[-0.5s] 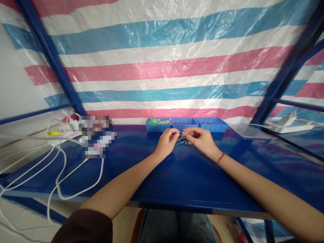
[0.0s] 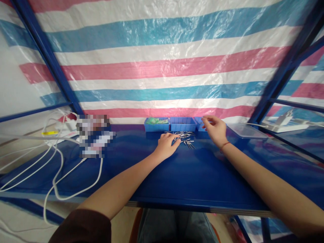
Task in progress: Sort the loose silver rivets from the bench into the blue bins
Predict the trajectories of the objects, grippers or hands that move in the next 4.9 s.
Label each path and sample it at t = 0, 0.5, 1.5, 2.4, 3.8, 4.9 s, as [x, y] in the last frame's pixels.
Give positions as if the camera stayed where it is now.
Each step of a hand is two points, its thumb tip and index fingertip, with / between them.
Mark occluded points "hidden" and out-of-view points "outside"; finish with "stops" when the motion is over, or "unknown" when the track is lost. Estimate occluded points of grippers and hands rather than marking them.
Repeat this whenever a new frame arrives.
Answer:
silver rivet: [204, 119] [213, 121] hidden hidden hidden hidden
left hand: [180, 140]/[181, 137] [178, 144]/[182, 145] [180, 137]/[180, 135] [178, 135]/[178, 134] [177, 143]/[177, 143] [177, 144]/[177, 144]
right hand: [204, 119]/[203, 118] [213, 123]/[211, 121] [180, 139]/[179, 144] [184, 135]/[182, 134] [182, 141]/[179, 138] [180, 142]/[179, 144]

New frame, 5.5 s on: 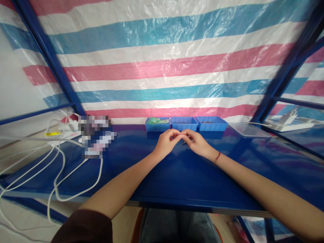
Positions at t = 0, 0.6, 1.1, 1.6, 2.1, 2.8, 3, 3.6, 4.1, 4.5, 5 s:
silver rivet: [182, 134] [182, 133] [198, 120] [207, 121] hidden hidden hidden hidden hidden hidden hidden
silver rivet: hidden hidden hidden hidden hidden [183, 135] [183, 135] [182, 132] [211, 113] hidden hidden
left hand: [182, 136]/[181, 136] [180, 135]/[180, 135] [187, 144]/[189, 139] [184, 145]/[186, 147] [178, 139]/[181, 131] [182, 136]/[181, 135] [181, 135]/[181, 135] [178, 133]/[179, 133] [182, 143]/[183, 140] [177, 141]/[178, 143] [173, 141]/[175, 142]
right hand: [181, 136]/[181, 138] [184, 134]/[182, 134] [200, 122]/[198, 120] [209, 123]/[206, 121] [183, 142]/[182, 145] [182, 139]/[183, 144] [182, 139]/[182, 143] [185, 133]/[184, 133] [211, 116]/[209, 114] [205, 125]/[205, 121] [181, 142]/[178, 142]

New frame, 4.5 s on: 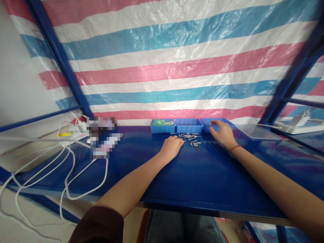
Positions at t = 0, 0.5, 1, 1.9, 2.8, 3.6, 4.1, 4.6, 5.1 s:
silver rivet: hidden hidden [185, 139] [186, 137] [186, 136] [219, 125] hidden hidden hidden
left hand: [182, 143]/[183, 145] [178, 143]/[180, 144] [183, 139]/[184, 138] [186, 138]/[188, 141] [185, 136]/[184, 136] [185, 145]/[186, 147] [184, 143]/[183, 146] [185, 137]/[187, 140] [188, 139]/[190, 140]
right hand: [211, 127]/[210, 123] [186, 144]/[183, 144] [185, 141]/[183, 142] [188, 136]/[187, 138] [187, 138]/[185, 141] [220, 125]/[219, 125] [206, 128]/[204, 127] [187, 136]/[186, 137] [187, 136]/[187, 136]

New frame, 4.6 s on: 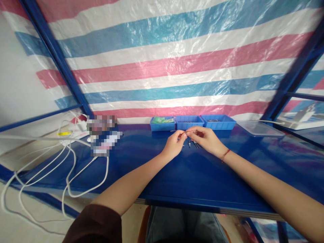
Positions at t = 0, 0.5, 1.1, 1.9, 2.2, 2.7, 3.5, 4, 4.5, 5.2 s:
silver rivet: [186, 133] [187, 134] [187, 133] [219, 120] hidden hidden hidden hidden hidden hidden
silver rivet: hidden hidden hidden hidden hidden [185, 135] [186, 133] [186, 130] [209, 115] hidden
left hand: [186, 135]/[187, 137] [189, 136]/[191, 137] [188, 136]/[186, 135] [185, 149]/[185, 146] [183, 145]/[186, 146] [185, 136]/[185, 132] [185, 131]/[184, 131] [185, 131]/[185, 130] [193, 142]/[193, 135] [185, 141]/[189, 141]
right hand: [188, 134]/[186, 134] [187, 133]/[187, 133] [190, 132]/[188, 132] [220, 120]/[220, 122] [214, 122]/[212, 122] [188, 140]/[185, 140] [186, 134]/[186, 134] [189, 132]/[188, 130] [209, 116]/[209, 116] [205, 126]/[202, 127]

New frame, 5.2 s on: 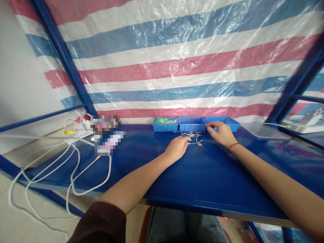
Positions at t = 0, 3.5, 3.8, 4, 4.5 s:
pile of silver rivets: [195, 139] [195, 139] [195, 139] [191, 136] [187, 136]
left hand: [188, 143]/[192, 142] [184, 139]/[187, 136] [186, 139]/[186, 132] [186, 139]/[185, 133] [187, 139]/[182, 133]

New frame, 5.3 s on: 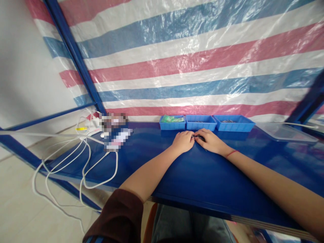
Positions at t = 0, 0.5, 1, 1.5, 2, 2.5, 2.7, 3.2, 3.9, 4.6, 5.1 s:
silver rivet: hidden hidden hidden hidden [198, 134] [198, 131] [198, 131] [199, 130] [232, 120] hidden hidden
pile of silver rivets: [196, 137] [200, 141] [203, 143] [207, 143] stops
left hand: [194, 138]/[195, 135] [192, 139]/[193, 134] [198, 142]/[199, 136] [194, 138]/[196, 140] [199, 136]/[199, 136] [196, 132]/[197, 134] [196, 132]/[198, 134] [198, 133]/[197, 132] [204, 141]/[202, 136] [215, 153]/[214, 153] [197, 133]/[197, 130]
right hand: [196, 138]/[192, 135] [199, 139]/[194, 135] [199, 151]/[196, 134] [198, 140]/[197, 141] [200, 134]/[199, 135] [201, 132]/[201, 129] [202, 131]/[201, 129] [202, 131]/[200, 131] [231, 119]/[229, 122] [211, 125]/[209, 128] [199, 134]/[198, 139]

